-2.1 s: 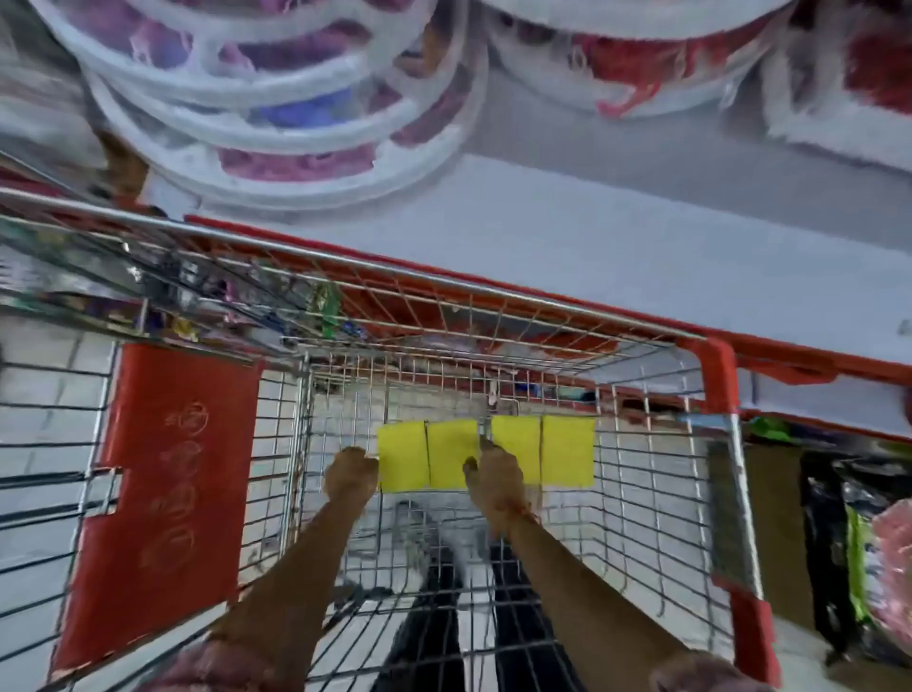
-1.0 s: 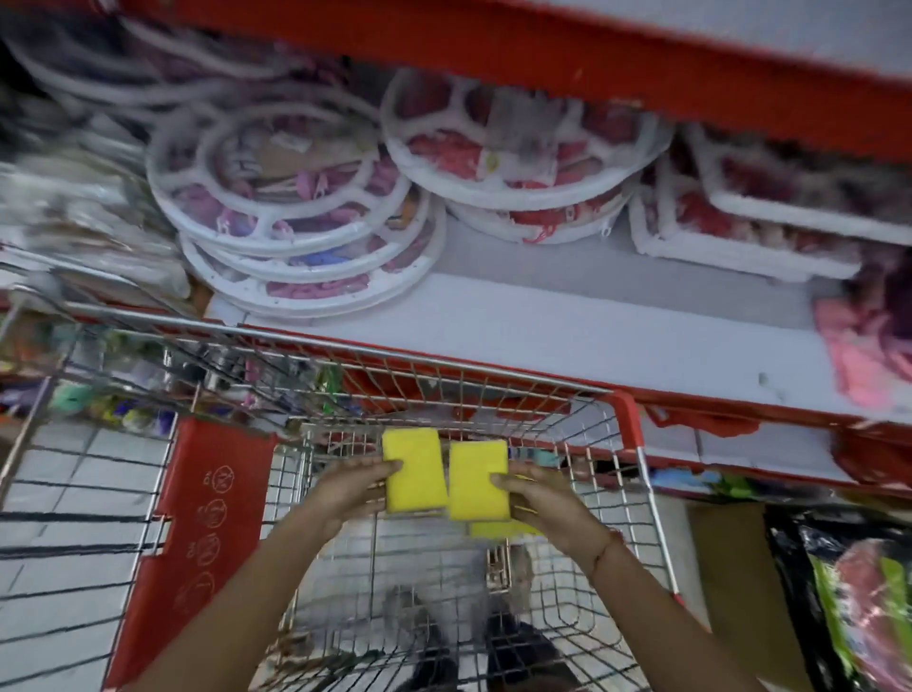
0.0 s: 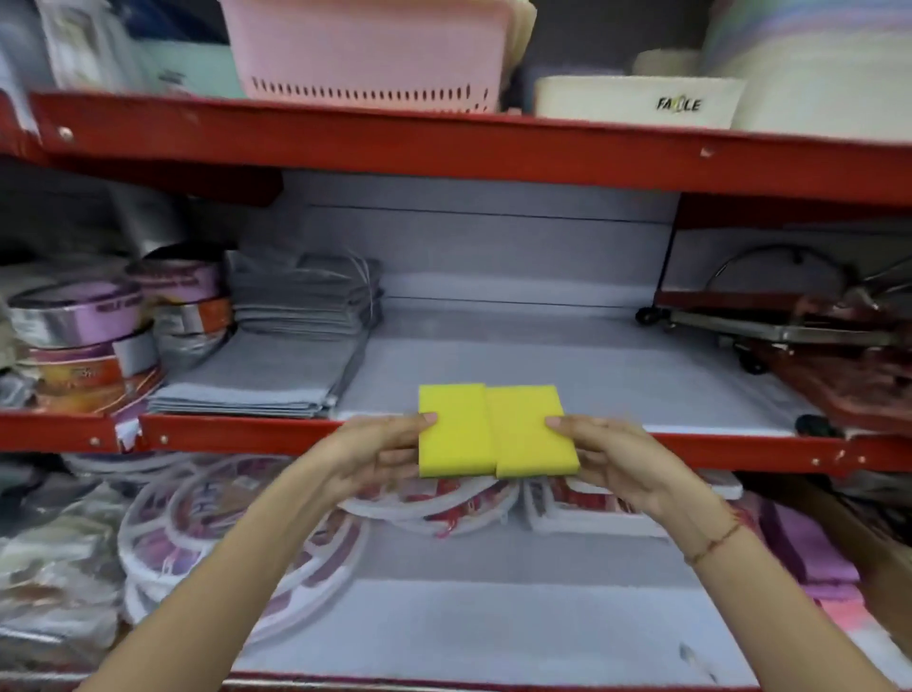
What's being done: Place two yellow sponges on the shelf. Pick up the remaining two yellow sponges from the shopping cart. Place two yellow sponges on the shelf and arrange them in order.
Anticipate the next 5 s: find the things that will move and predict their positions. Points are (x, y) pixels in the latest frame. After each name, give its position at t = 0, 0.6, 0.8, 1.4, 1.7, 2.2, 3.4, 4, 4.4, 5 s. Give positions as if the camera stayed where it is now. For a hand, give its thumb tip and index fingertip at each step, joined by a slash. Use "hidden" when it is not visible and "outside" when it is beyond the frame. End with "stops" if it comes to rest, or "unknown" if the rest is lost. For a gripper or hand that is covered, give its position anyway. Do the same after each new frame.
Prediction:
yellow sponge: (455, 429) (457, 392) (454, 397) (449, 403) stops
yellow sponge: (532, 429) (523, 396) (520, 399) stops
yellow sponge: outside outside outside outside outside outside outside outside (420, 668) (489, 450)
yellow sponge: outside outside outside outside outside outside outside outside (487, 660) (565, 447)
left hand: (435, 421)/(440, 425) (447, 383)/(432, 387) (449, 391)/(426, 392) (438, 387)/(441, 387) (420, 489)/(431, 491) outside outside outside (404, 658)/(400, 662) (477, 446)/(465, 448)
right hand: (549, 425)/(538, 428) (533, 386)/(539, 391) (522, 388)/(541, 394) (541, 391)/(540, 391) (534, 497)/(523, 495) outside outside outside (506, 656)/(507, 650) (589, 446)/(575, 447)

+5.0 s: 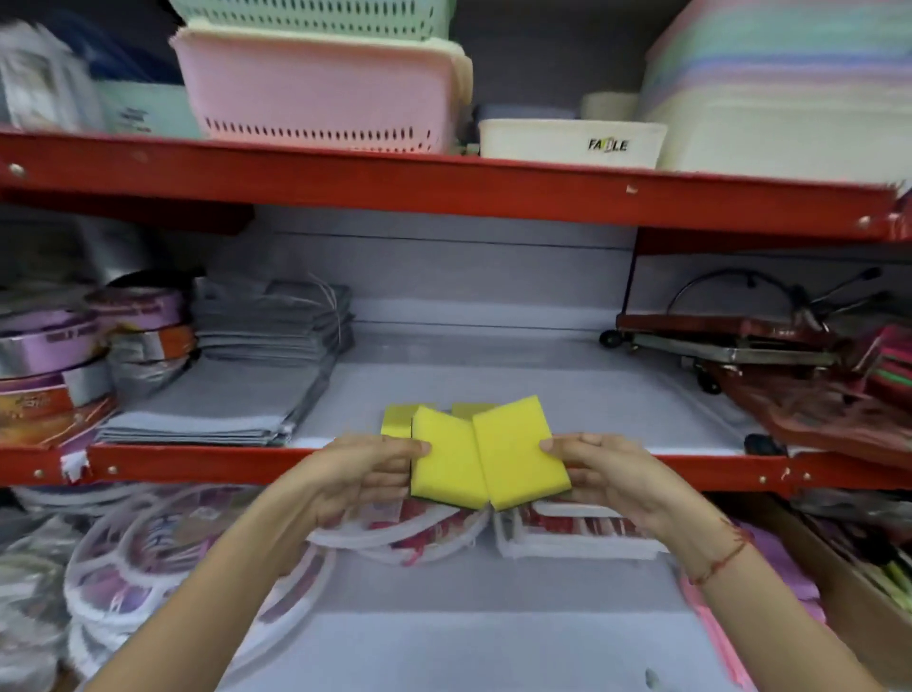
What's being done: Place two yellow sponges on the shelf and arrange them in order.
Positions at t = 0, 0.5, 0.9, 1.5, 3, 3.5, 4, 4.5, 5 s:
yellow sponge: (398, 421) (398, 421) (398, 421) (429, 410) (442, 415) stops
yellow sponge: (470, 412) (470, 412) (470, 412) (481, 410) (503, 416) stops
yellow sponge: (447, 458) (546, 390) (559, 413) stops
yellow sponge: (520, 452) (608, 390) (616, 413) (619, 414) (619, 414) (619, 414) (619, 414) (610, 414) (611, 414)
left hand: (434, 454)/(426, 457) (535, 381)/(510, 354) (545, 393)/(521, 377) (433, 401)/(419, 379) (490, 409)/(478, 385) (500, 418)/(489, 398) stops
right hand: (543, 451)/(533, 452) (617, 381)/(618, 380) (625, 403)/(633, 407) (468, 408)/(470, 386) (531, 396)/(523, 379) (556, 419)/(548, 408) (556, 411)/(552, 395) (602, 416)/(594, 404) (585, 420)/(580, 401)

